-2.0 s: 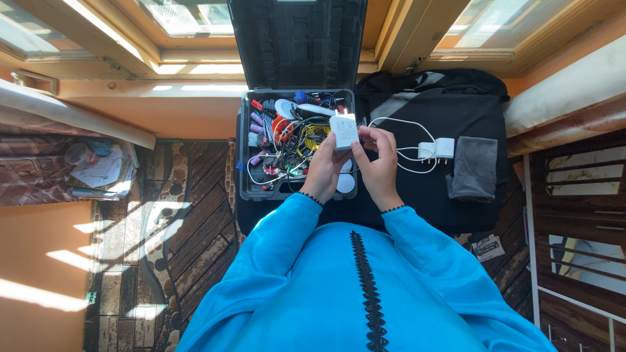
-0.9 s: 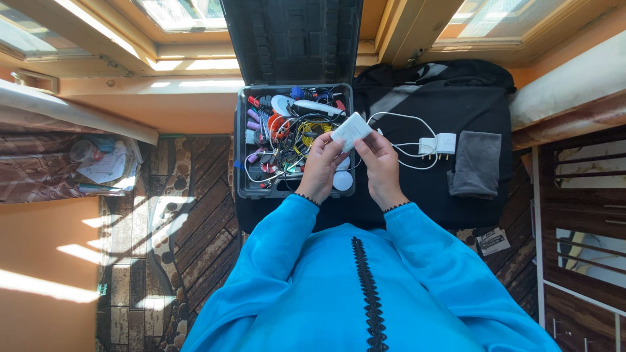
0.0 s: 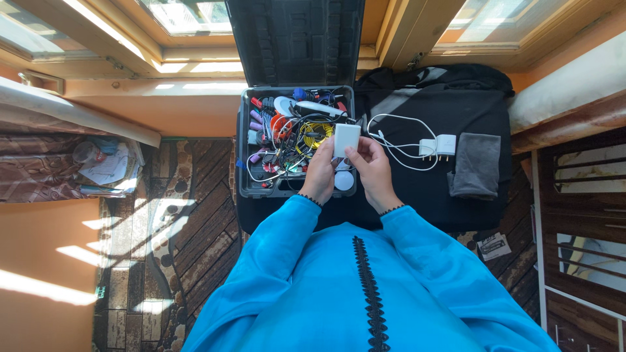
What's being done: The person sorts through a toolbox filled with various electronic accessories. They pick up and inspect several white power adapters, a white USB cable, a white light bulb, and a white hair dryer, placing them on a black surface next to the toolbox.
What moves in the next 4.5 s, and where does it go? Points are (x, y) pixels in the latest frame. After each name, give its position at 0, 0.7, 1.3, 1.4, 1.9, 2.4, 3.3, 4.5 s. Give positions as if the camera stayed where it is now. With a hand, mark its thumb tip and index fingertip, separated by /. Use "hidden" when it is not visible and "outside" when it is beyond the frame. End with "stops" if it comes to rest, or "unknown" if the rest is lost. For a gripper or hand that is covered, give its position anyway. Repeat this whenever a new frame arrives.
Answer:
white power adapter: (346, 140) (368, 135) (435, 157) (436, 156) (425, 148) (424, 150) (397, 155) (397, 155)
left hand: (328, 139)/(340, 135) (357, 149)/(355, 132) (412, 172)/(412, 160) (413, 171)/(413, 160) (401, 162)/(400, 151) (398, 163)/(398, 154) (335, 174)/(342, 170) (334, 166)/(337, 156)
right hand: (349, 149)/(352, 139) (374, 149)/(374, 137) (430, 173)/(430, 166) (430, 171)/(429, 165) (417, 175)/(418, 160) (416, 167)/(413, 155) (334, 189)/(343, 167) (330, 193)/(336, 169)

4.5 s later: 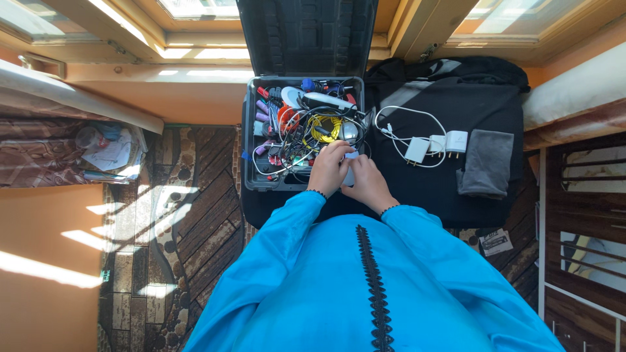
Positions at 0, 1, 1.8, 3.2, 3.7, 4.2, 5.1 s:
white light bulb: (349, 170) (349, 136) (355, 135) (351, 143) (354, 132) (347, 125) (322, 101)
left hand: (347, 161)/(351, 151) (348, 150)/(334, 123) (332, 135)/(344, 129) (339, 138)/(338, 116) (334, 133)/(348, 134) (323, 124)/(317, 98) (299, 108)/(303, 90)
right hand: (342, 188)/(348, 164) (362, 141)/(367, 123) (351, 152)/(362, 126) (345, 160)/(357, 124) (357, 141)/(354, 124) (337, 133)/(362, 110) (314, 115)/(341, 85)

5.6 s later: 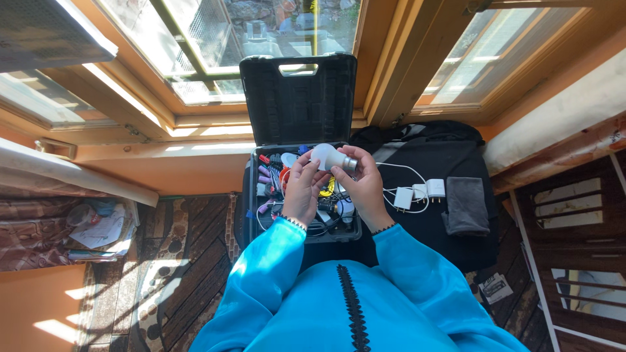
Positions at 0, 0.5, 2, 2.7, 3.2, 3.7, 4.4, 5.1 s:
white light bulb: (331, 158) (356, 158) (401, 178) (429, 172) (437, 169) (417, 168) (417, 175) (472, 161)
left hand: (314, 160)/(315, 151) (338, 170)/(346, 166) (378, 179)/(372, 165) (413, 174)/(399, 153) (423, 181)/(415, 163) (399, 177)/(389, 158) (393, 178)/(388, 163) (401, 180)/(399, 171)
right hand: (334, 170)/(344, 147) (354, 173)/(363, 149) (421, 170)/(399, 178) (436, 183)/(423, 169) (442, 174)/(436, 161) (418, 185)/(429, 168) (432, 187)/(438, 173) (483, 177)/(476, 176)

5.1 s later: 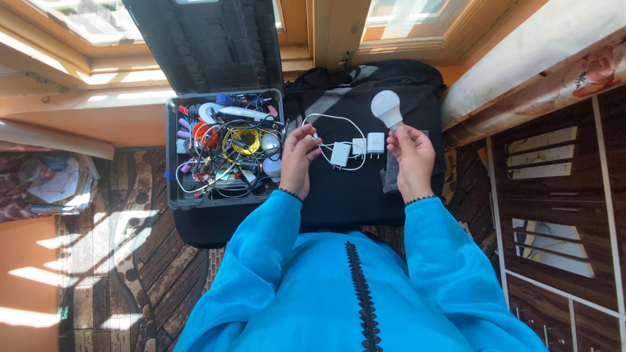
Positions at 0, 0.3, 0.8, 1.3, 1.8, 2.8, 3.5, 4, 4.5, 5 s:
white light bulb: (388, 110) (352, 128) (321, 137) (311, 140) (309, 140) (304, 138) stops
white hair clipper with black cord: (244, 112) (244, 112) (244, 112) (244, 112) (244, 112) (244, 112) (239, 115) (224, 116) (215, 116) (219, 117)
left hand: (307, 137)/(309, 127) (322, 159)/(322, 153) (309, 166)/(311, 160) (281, 161)/(287, 153) (208, 163)/(212, 156) (234, 182)/(239, 173) (199, 173)/(204, 168) (151, 155)/(158, 144) (126, 161)/(133, 161) (169, 148)/(187, 145)
right hand: (403, 128)/(399, 127) (363, 137)/(366, 135) (337, 137)/(335, 129) (332, 143)/(325, 130) (275, 133)/(269, 123) (230, 181)/(229, 161) (233, 155)/(234, 156) (267, 137)/(262, 135) (255, 128)/(251, 124) (225, 122)/(232, 117)

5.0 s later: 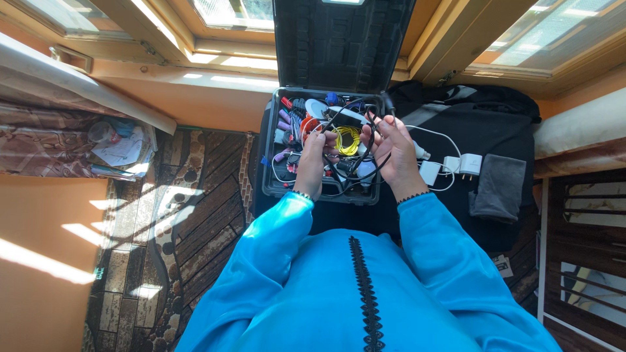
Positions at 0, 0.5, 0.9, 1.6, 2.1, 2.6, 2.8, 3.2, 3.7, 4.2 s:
white hair clipper with black cord: (347, 114) (353, 118) (355, 118) (351, 110) (399, 105) (389, 124) (384, 123) (366, 111) (362, 132) (373, 133)
left hand: (320, 137)/(334, 137) (364, 140)/(372, 144) (342, 141)/(354, 142) (342, 141)/(350, 141) (361, 129)/(363, 126) (391, 131)/(388, 121) (385, 120)/(390, 112) (371, 120)/(359, 107) (365, 144)/(357, 118) (374, 140)/(364, 122)
right hand: (384, 123)/(386, 119) (367, 160)/(371, 138) (399, 140)/(400, 127) (366, 127)/(365, 106) (408, 133)/(396, 133) (393, 167)/(412, 135) (417, 179)/(416, 140) (434, 166)/(391, 159) (423, 143)/(414, 133) (405, 163)/(412, 138)

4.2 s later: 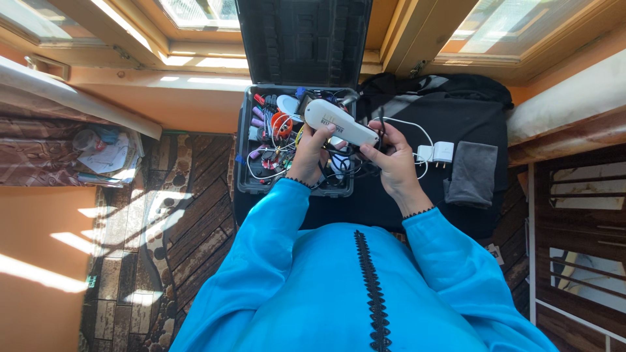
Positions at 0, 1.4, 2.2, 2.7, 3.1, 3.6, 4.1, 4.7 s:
white hair clipper with black cord: (338, 123) (394, 106) (439, 115) (439, 103) (435, 102) (438, 118) (446, 112) (442, 112)
left hand: (332, 128)/(326, 113) (331, 123)/(335, 112) (381, 147)/(376, 117) (399, 107)/(402, 105) (410, 99)/(413, 95) (423, 131)/(432, 105) (408, 116)/(408, 94) (352, 153)/(351, 134)
right hand: (363, 149)/(370, 124) (402, 140)/(402, 128) (445, 145)/(448, 137) (462, 117)/(462, 108) (458, 109)/(452, 108) (462, 131)/(456, 123) (456, 129)/(469, 107) (406, 137)/(405, 129)

